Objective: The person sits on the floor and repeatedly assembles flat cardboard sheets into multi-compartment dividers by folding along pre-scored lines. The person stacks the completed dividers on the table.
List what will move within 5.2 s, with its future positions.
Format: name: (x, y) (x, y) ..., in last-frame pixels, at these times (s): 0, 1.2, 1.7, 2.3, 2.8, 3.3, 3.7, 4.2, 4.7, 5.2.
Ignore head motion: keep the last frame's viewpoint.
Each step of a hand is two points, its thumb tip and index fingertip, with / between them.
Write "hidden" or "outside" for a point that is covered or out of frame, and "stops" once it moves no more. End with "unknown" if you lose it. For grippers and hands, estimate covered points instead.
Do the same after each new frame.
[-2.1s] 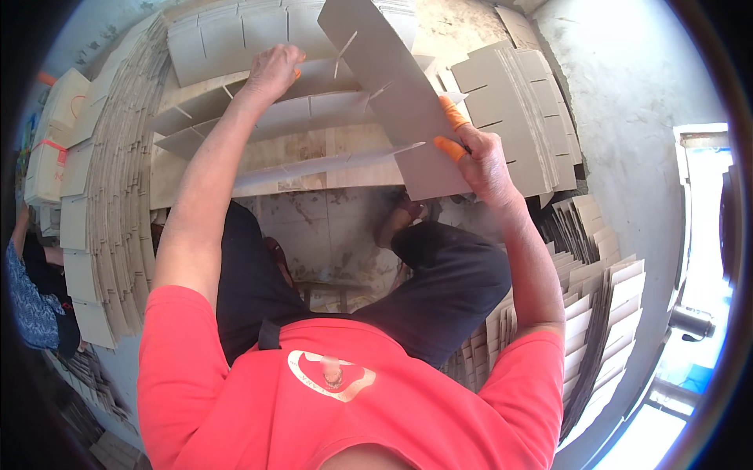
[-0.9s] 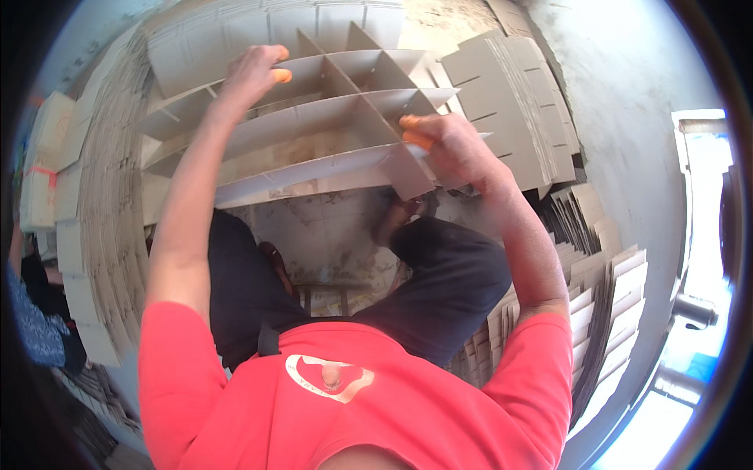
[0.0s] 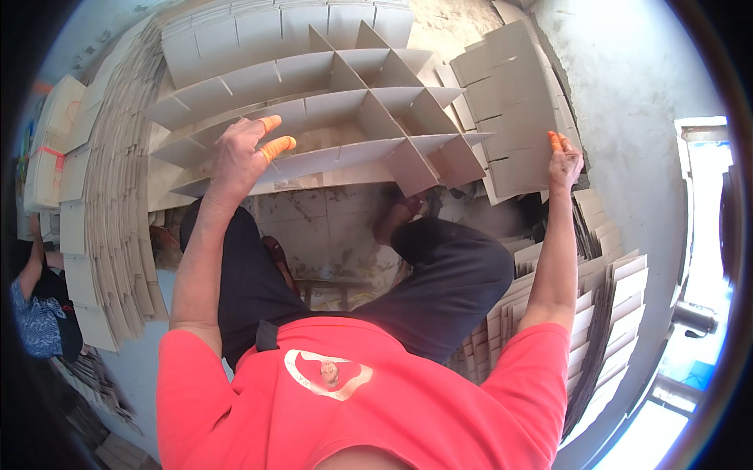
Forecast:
cardboard divider grid: (324, 117) (275, 124) (301, 111) (339, 117) (335, 114) (273, 121) (280, 125) (293, 118) (301, 115) (333, 118)
short slotted cardboard strip: (512, 108) (325, 103) (310, 104) (318, 118) stops
short slotted cardboard strip: hidden (486, 114) (486, 114) (493, 117) (506, 115) (321, 97) (251, 118) (250, 121) (253, 120) (259, 123)
short slotted cardboard strip: hidden hidden hidden hidden hidden (464, 125) (464, 125) (464, 125) (464, 125) (495, 116)
left hand: (288, 143)/(276, 118) (304, 160)/(301, 152) (305, 155)/(304, 147) (294, 167)/(283, 139) (280, 166)/(270, 141) (247, 177)/(241, 159) (250, 171)/(246, 163) (252, 167)/(249, 158) (255, 164)/(252, 155) (250, 173)/(242, 145)
right hand: (552, 131)/(556, 135) (367, 124)/(356, 94) (355, 139)/(349, 136) (512, 158)/(535, 142) (525, 150)/(540, 144) (385, 109)/(397, 43) (310, 133)/(297, 99) (302, 138)/(281, 104) (299, 161)/(280, 132) (520, 127)/(535, 117)

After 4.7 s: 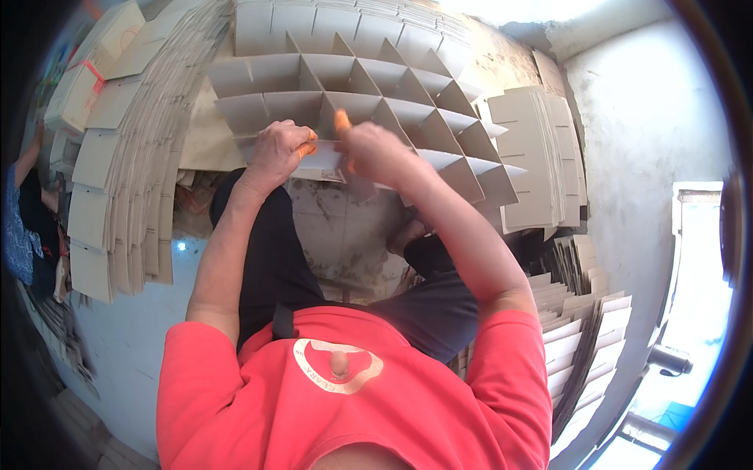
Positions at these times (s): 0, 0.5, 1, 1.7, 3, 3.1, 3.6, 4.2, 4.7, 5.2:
cardboard divider grid: (365, 115) (395, 125) (395, 125) (351, 122) (334, 122) (337, 117) (349, 120) (90, 107) (154, 60) hidden
short slotted cardboard strip: (520, 159) (525, 154) (526, 155) (313, 101) (272, 120) (272, 116) hidden hidden hidden hidden
short slotted cardboard strip: hidden hidden hidden (520, 154) (520, 154) (520, 154) (520, 154) (520, 154) (519, 155) (534, 147)
left hand: (311, 148)/(310, 138) (307, 155)/(307, 126) (306, 153)/(304, 126) (269, 155)/(266, 136) (272, 151)/(270, 123) (277, 153)/(273, 103) (300, 92)/(321, 70) (94, 136)/(89, 115) (203, 95)/(196, 81) (338, 77)/(331, 63)
right hand: (357, 155)/(343, 125) (540, 167)/(554, 161) (539, 189)/(553, 189) (368, 124)/(381, 68) (302, 114)/(316, 109) (367, 66)/(389, 43) (393, 145)/(400, 140) (518, 148)/(527, 134) (529, 188)/(555, 183) (545, 181)/(555, 190)

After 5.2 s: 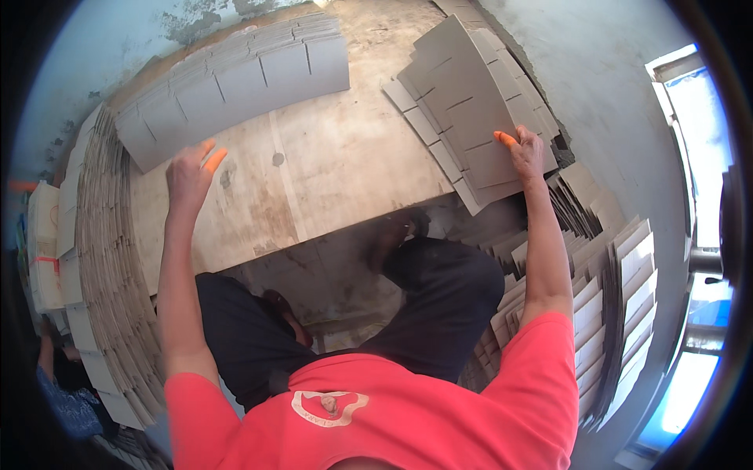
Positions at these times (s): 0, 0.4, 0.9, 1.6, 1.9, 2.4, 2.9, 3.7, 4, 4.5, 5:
short slotted cardboard strip: (471, 103) (496, 29) (385, 47) (342, 63) (344, 61) (338, 52) (337, 52) (338, 61) (330, 70) stops
long slotted cardboard strip: (229, 100) (230, 96) (238, 105) (270, 132) (272, 148) (303, 149) (304, 150) (306, 161) (301, 172) (304, 177) (303, 178)
long slotted cardboard strip: hidden hidden hidden (223, 95) (223, 95) (224, 100) (218, 98) (235, 103) (238, 110) (269, 115) (269, 118)
left hand: (221, 154)/(210, 143) (269, 79)/(258, 50) (275, 67)/(272, 52) (307, 113)/(309, 113) (326, 116)/(310, 98) (267, 69)/(268, 55) (267, 58)/(271, 54) (287, 78)/(288, 78) (280, 85)/(285, 80) (267, 76)/(258, 52) (264, 60)/(261, 49)
right hand: (500, 135)/(517, 140) (516, 91)/(520, 95) (406, 77)/(419, 63) (364, 102)/(370, 64) (375, 114)/(375, 72) (367, 107)/(367, 61) (369, 108)/(370, 57) (373, 123)/(370, 72) (370, 129)/(363, 75) (376, 132)/(371, 79) (379, 136)/(370, 83)

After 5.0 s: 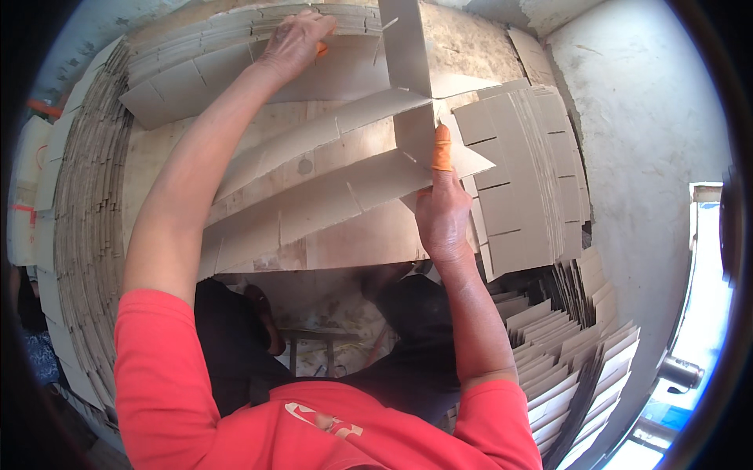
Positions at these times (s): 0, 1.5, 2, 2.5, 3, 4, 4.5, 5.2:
short slotted cardboard strip: (411, 94) (422, 134) (408, 164) (414, 181) stops
long slotted cardboard strip: (329, 200) (339, 235) (343, 232) (333, 234) (333, 234) (308, 240) (307, 243) (317, 245)
long slotted cardboard strip: (318, 132) (319, 149) (314, 160) (281, 155) stops
long slotted cardboard strip: (259, 73) (268, 101) (282, 123) (259, 122) (259, 122) (259, 122) (259, 122) (246, 119)
short slotted cardboard strip: (506, 182) (506, 182) (506, 182) (501, 181) (521, 167) (402, 182) (391, 188) (373, 182)
left hand: (321, 44)/(323, 30) (334, 80)/(337, 67) (326, 122)/(328, 93) (251, 161)/(243, 112) (281, 266)/(271, 226) (291, 252)/(286, 237) (292, 255)/(287, 240) (270, 117)/(270, 109)
right hand: (430, 183)/(448, 127) (449, 229)/(454, 167) (449, 226)/(440, 178) (528, 228)/(553, 216) (556, 206)/(558, 211) (461, 261)/(480, 199) (452, 258)/(466, 200) (434, 257)/(439, 198)

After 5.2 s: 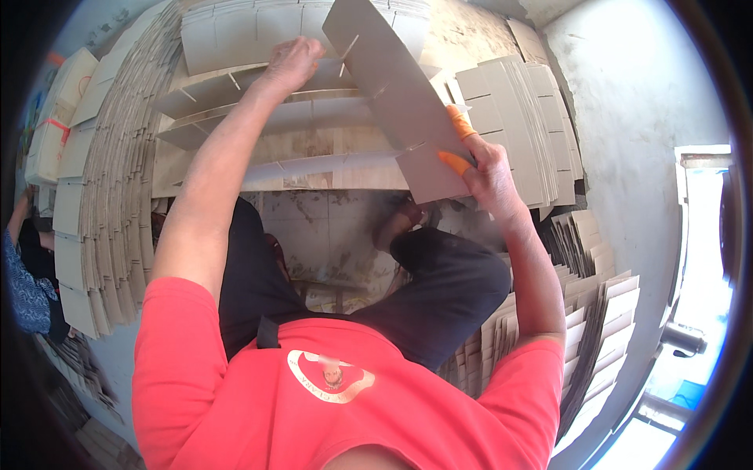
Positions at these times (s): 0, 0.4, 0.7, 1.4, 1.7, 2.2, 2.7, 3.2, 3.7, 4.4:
long slotted cardboard strip: (277, 80) (276, 81) (295, 79) (287, 75) stops
short slotted cardboard strip: (398, 103) (380, 106) (379, 114) (386, 111) stops
short slotted cardboard strip: (500, 127) (500, 127) (500, 127) (505, 134) (516, 128) (434, 105) (339, 103) (341, 99) (326, 106) (326, 113)
left hand: (310, 65)/(312, 58) (308, 61)/(307, 59) (314, 65)/(312, 57) (275, 127)/(272, 95) (268, 130)/(264, 100) (300, 169)/(297, 147) (304, 161)/(301, 152) (306, 159)/(305, 147) (307, 159)/(306, 148) (307, 158)/(305, 140)
right hand: (447, 159)/(448, 111) (426, 165)/(411, 121) (413, 177)/(411, 134) (517, 168)/(536, 155) (536, 161)/(551, 166) (475, 130)/(492, 84) (389, 132)/(381, 97) (391, 130)/(385, 86) (369, 134)/(358, 93) (389, 128)/(392, 107)

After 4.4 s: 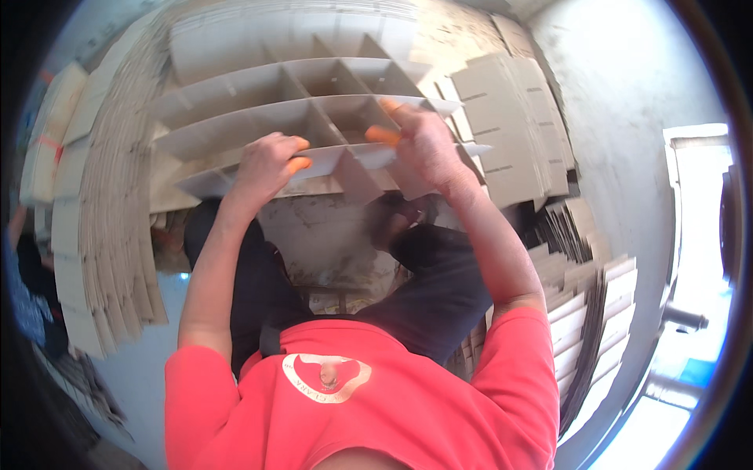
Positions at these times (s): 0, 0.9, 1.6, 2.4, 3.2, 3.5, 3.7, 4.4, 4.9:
long slotted cardboard strip: (327, 162) (329, 163) (294, 165) (308, 159) (335, 156) (335, 156) (335, 156) (317, 151) (314, 152)
short slotted cardboard strip: (497, 129) (555, 101) (268, 113) (258, 122) (268, 127) (268, 127) (268, 127) hidden hidden
short slotted cardboard strip: hidden (496, 133) (496, 133) (496, 133) (492, 130) (514, 125) (547, 95) (228, 110) (220, 121)
left hand: (306, 164)/(304, 146) (276, 170)/(265, 137) (259, 167)/(255, 160) (264, 158)/(262, 150) (259, 164)/(254, 143) (261, 164)/(254, 142) (249, 163)/(242, 139) (220, 165)/(218, 154) (219, 163)/(219, 154)
right hand: (386, 131)/(387, 110) (545, 139)/(559, 137) (314, 134)/(301, 79) (295, 151)/(294, 149) (516, 173)/(538, 163) (532, 162)/(550, 162) (549, 133)/(564, 128) (272, 134)/(258, 88) (254, 135)/(240, 91)

